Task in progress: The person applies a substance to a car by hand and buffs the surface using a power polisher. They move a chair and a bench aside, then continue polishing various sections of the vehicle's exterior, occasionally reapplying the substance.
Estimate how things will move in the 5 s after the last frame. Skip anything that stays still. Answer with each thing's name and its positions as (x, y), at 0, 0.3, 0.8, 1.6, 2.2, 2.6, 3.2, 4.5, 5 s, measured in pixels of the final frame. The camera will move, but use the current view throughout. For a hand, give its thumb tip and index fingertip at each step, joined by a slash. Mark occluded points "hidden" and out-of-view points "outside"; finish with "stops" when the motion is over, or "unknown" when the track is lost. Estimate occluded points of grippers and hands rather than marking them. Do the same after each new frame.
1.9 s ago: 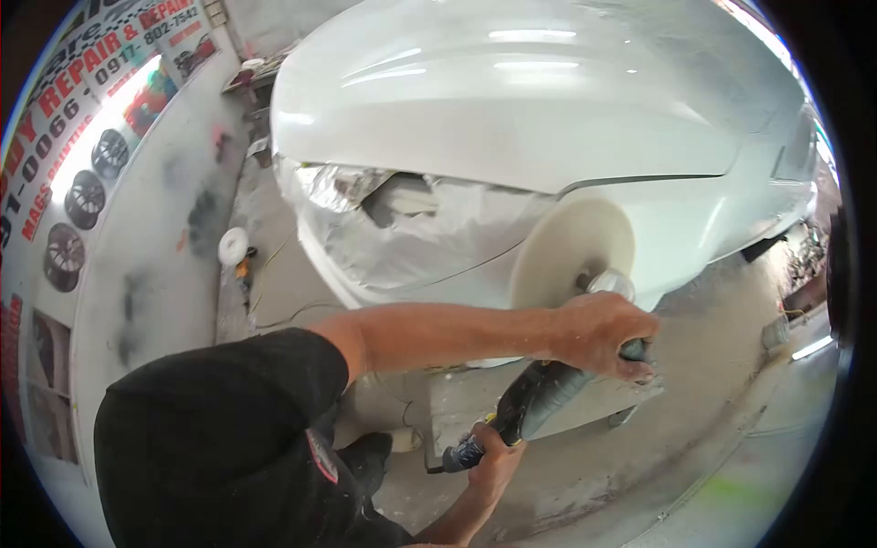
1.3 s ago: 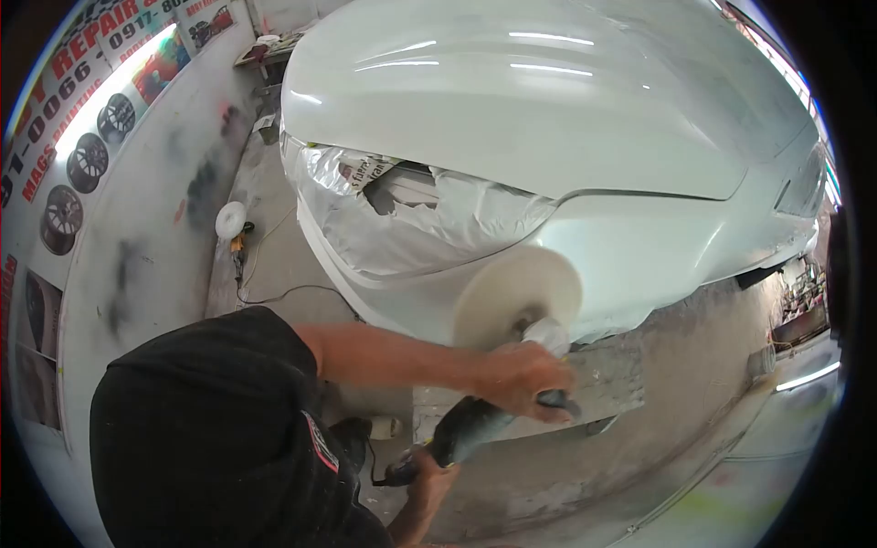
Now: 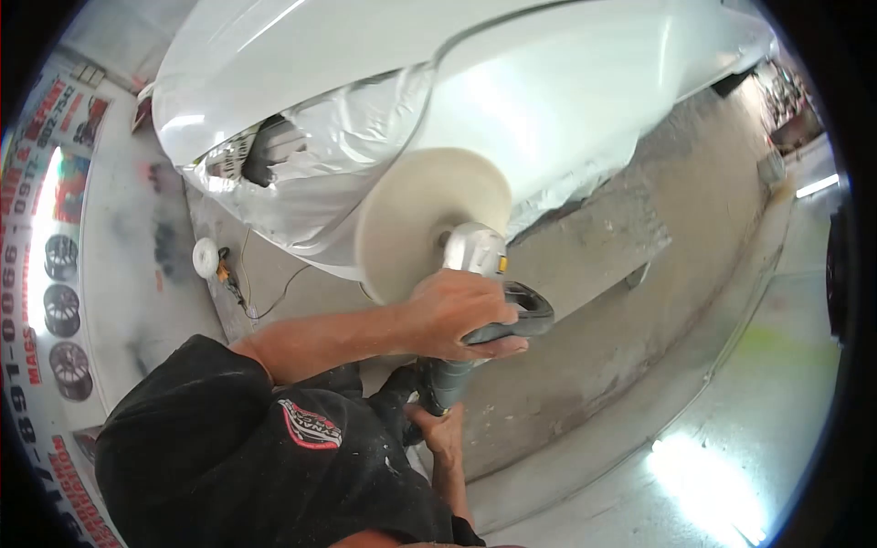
grey power polisher with cream pad: (466, 274) (514, 229) (492, 286) (522, 273) (494, 281) (450, 303) (514, 247) (532, 173) (453, 289)
left hand: (513, 344)/(508, 322) (579, 301)/(564, 267) (545, 349)/(538, 322) (582, 328)/(577, 301) (543, 340)/(549, 318) (499, 363)/(499, 342) (577, 311)/(574, 282) (639, 246)/(613, 204) (505, 356)/(502, 324)
right hand: (408, 404)/(417, 395) (436, 380)/(444, 373) (418, 410)/(426, 396) (439, 402)/(442, 393) (421, 396)/(426, 385) (395, 414)/(401, 399) (446, 393)/(453, 387) (477, 358)/(493, 318) (385, 399)/(404, 371)

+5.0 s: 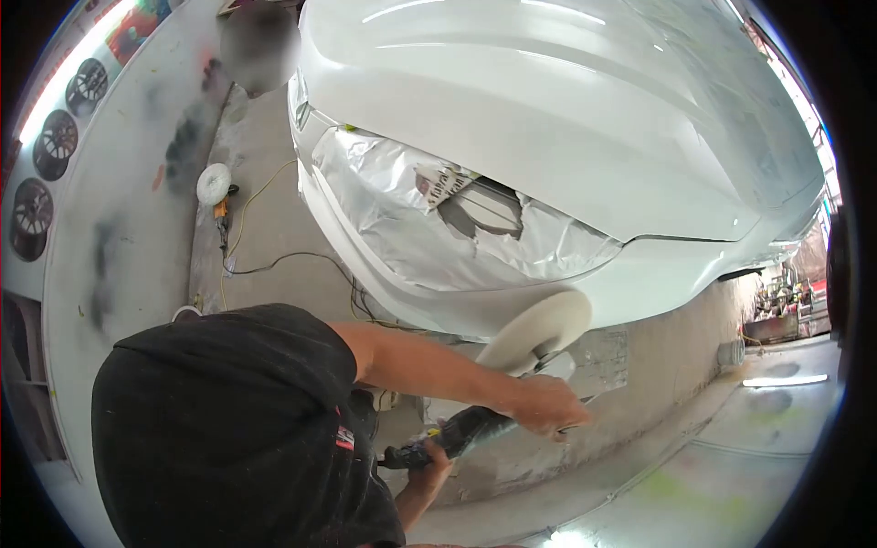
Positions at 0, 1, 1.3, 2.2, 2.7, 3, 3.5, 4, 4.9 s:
grey power polisher with cream pad: (532, 384) (578, 388) (566, 387) (570, 390) (457, 384) (424, 375) (416, 366) (407, 360) (426, 380)
worn grey wooden bench: (582, 367) (582, 367) (582, 367) (582, 367) (582, 367) (582, 367) (582, 367) (582, 367) (502, 387)
left hand: (562, 442)/(566, 421) (602, 433)/(603, 416) (589, 433)/(590, 416) (594, 429)/(599, 416) (478, 430)/(482, 418) (442, 419)/(448, 408) (429, 394)/(432, 382) (418, 388)/(421, 375) (427, 409)/(426, 398)
right hand: (428, 443)/(440, 422) (487, 448)/(489, 421) (477, 448)/(478, 420) (483, 436)/(485, 409) (375, 432)/(378, 406) (348, 416)/(348, 396) (363, 398)/(359, 378) (359, 390)/(355, 372) (440, 414)/(425, 402)

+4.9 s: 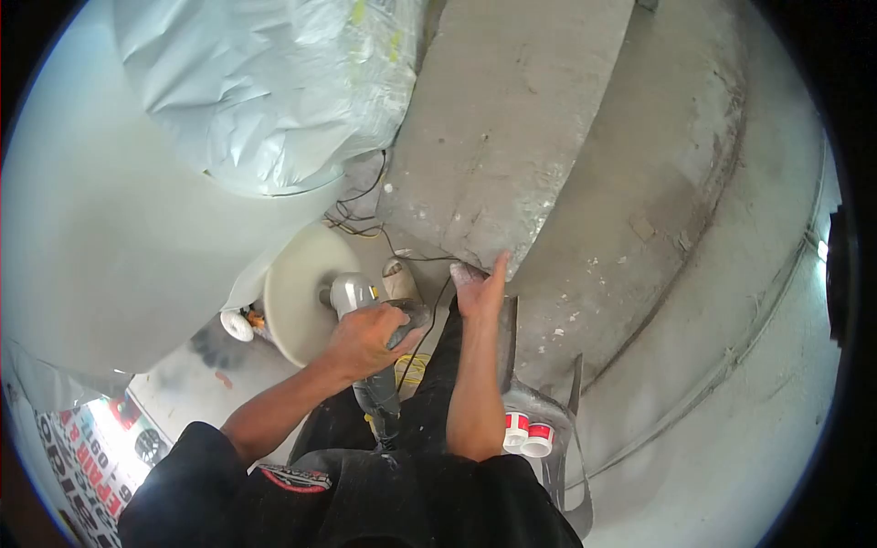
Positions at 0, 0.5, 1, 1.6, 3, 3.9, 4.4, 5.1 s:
grey power polisher with cream pad: (356, 315) (374, 322) (386, 315) (402, 324) (359, 325) (350, 308) (375, 268) (324, 328)
worn grey wooden bench: (507, 116) (467, 98) (501, 123) (620, 110) stops
left hand: (419, 335)/(398, 324) (442, 348)/(425, 335) (448, 349)/(433, 336) (452, 350)/(440, 335) (424, 355)/(414, 343) (414, 312)/(395, 304) (430, 259)/(412, 248) (425, 378)/(393, 365)
right hand: (506, 251)/(485, 247) (515, 211)/(537, 209) (559, 190)/(561, 199) (441, 374)/(472, 340) (347, 438)/(336, 418) (347, 407)/(344, 396) (372, 353)/(369, 350) (361, 437)/(363, 416)

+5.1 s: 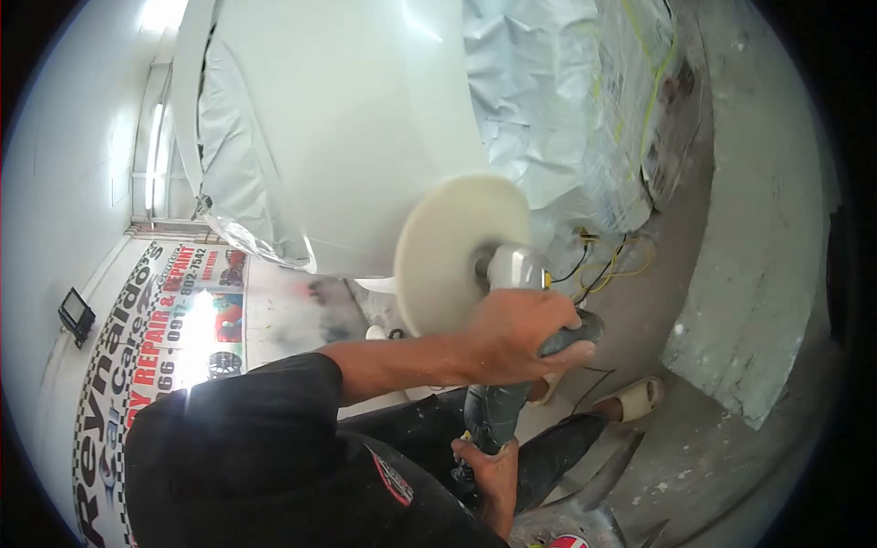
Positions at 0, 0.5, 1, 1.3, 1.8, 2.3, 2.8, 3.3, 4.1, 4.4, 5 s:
grey power polisher with cream pad: (510, 299) (513, 154) (521, 240) (507, 160) (431, 331) (349, 226) (365, 291) (235, 122) (212, 55) (262, 113) (247, 43)
left hand: (586, 349)/(566, 323) (654, 154)/(606, 121) (633, 274)/(597, 236) (645, 158)/(583, 128) (431, 394)/(411, 368) (267, 308)/(244, 256) (321, 371)/(287, 334) (105, 145)/(124, 128) (98, 24)/(132, 26) (113, 101)/(151, 93) outside/(156, 10)
right hand: (456, 442)/(470, 430) (484, 378)/(494, 370) (471, 431)/(483, 419) (488, 397)/(505, 384) (409, 453)/(433, 442) (388, 426)/(411, 416) (372, 450)/(401, 439) (333, 399)/(364, 387) (297, 347)/(319, 334) (350, 405)/(366, 391) (350, 338)/(372, 314)

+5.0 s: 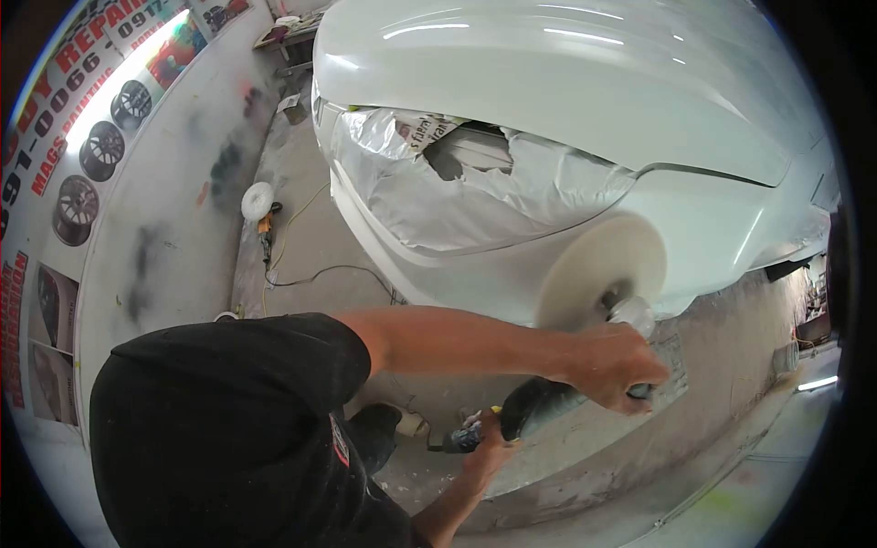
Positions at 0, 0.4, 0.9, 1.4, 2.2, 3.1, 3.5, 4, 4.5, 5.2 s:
grey power polisher with cream pad: (606, 340) (563, 353) (436, 231) (283, 103) (494, 72) (569, 318) (422, 341) (512, 303) (484, 349) (571, 366)
left hand: (638, 409)/(635, 384) (588, 424)/(582, 397) (328, 291)/(310, 251) (224, 89)/(227, 74) (535, 39)/(523, 17) (618, 396)/(611, 366) (442, 417)/(434, 394) (557, 408)/(552, 387) (505, 425)/(511, 413) (593, 428)/(599, 412)
right hand: (484, 414)/(494, 411) (448, 418)/(466, 412) (320, 381)/(380, 367) (244, 230)/(299, 225) (357, 253)/(415, 245) (430, 385)/(439, 382) (309, 379)/(326, 372) (354, 370)/(372, 361) (367, 400)/(378, 394) (449, 417)/(455, 412)

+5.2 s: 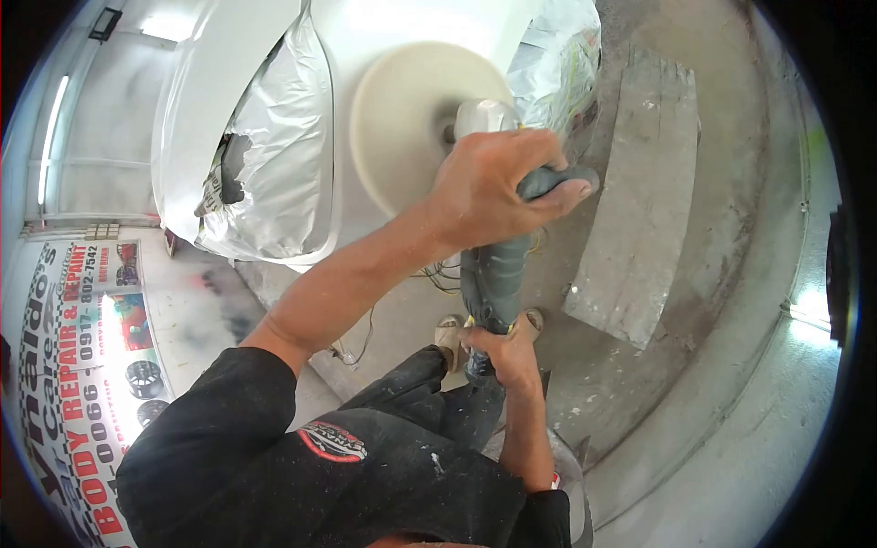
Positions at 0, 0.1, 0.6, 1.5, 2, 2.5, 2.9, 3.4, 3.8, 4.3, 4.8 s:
grey power polisher with cream pad: (484, 171) (478, 190) (490, 145) (423, 307) (483, 233) (489, 260) (518, 191) (499, 250) (476, 283) stops
left hand: (574, 196)/(550, 173) (563, 219)/(544, 199) (576, 164)/(555, 133) (465, 341)/(456, 328) (563, 268)/(542, 259) (555, 283)/(548, 273) (598, 219)/(591, 203) (560, 271)/(549, 261) (532, 306)/(524, 295) (524, 303)/(514, 294) (519, 292)/(510, 284)
right hand: (463, 334)/(471, 323) (461, 350)/(469, 329) (472, 325)/(482, 308) (405, 397)/(413, 381) (454, 364)/(458, 339) (470, 379)/(469, 363) (496, 332)/(496, 317) (467, 368)/(468, 354) (451, 386)/(450, 374) (451, 371)/(446, 362) (460, 346)/(454, 340)

